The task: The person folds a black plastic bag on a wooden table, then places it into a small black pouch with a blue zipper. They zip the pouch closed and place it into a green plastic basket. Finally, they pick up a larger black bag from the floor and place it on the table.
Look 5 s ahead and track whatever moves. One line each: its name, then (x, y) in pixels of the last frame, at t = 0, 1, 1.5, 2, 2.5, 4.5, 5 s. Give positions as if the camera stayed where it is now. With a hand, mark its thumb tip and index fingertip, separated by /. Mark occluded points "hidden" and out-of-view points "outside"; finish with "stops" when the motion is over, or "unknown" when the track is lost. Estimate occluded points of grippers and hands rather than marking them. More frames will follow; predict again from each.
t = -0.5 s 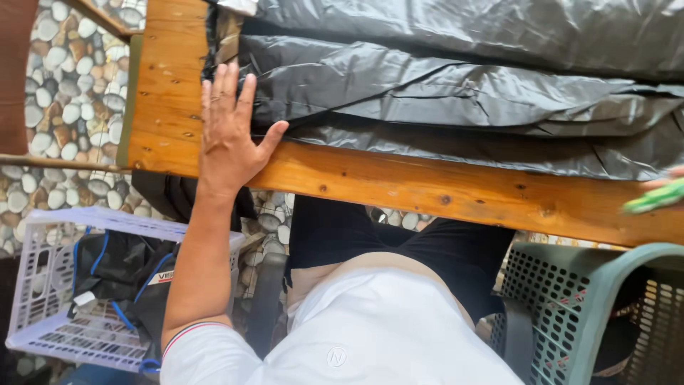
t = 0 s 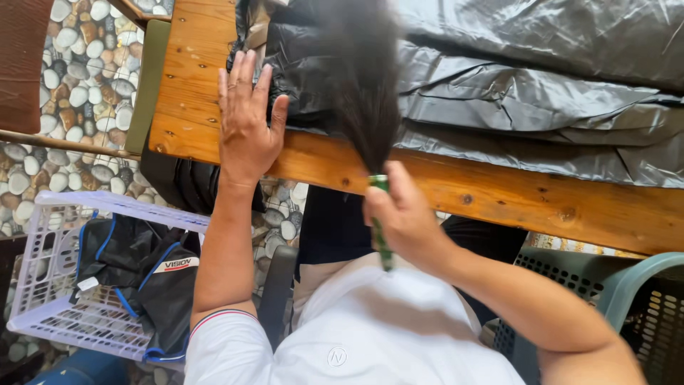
large black plastic bag with silver stripe: (492, 75) (492, 75) (492, 75) (492, 75) (492, 75) (478, 73) (475, 56)
feather duster with green handle: (369, 107) outside outside (502, 91) (680, 136) hidden hidden
left hand: (288, 97)/(269, 61) (342, 57)/(318, 12) (336, 55)/(316, 11) (302, 26)/outside (306, 25)/outside unknown
right hand: (370, 193)/(366, 190) (588, 195)/(606, 178) (644, 214)/(660, 208) (442, 173)/(458, 137) (610, 174)/(608, 178) (675, 42)/outside (666, 38)/outside

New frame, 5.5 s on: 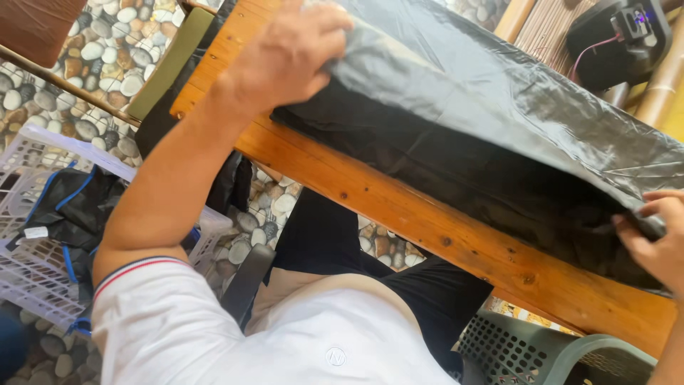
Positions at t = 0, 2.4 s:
large black plastic bag with silver stripe: (481, 128) (488, 111)
left hand: (329, 67)/(333, 56) (339, 127)/(333, 81)
right hand: (621, 218)/(646, 216) (615, 233)/(580, 241)

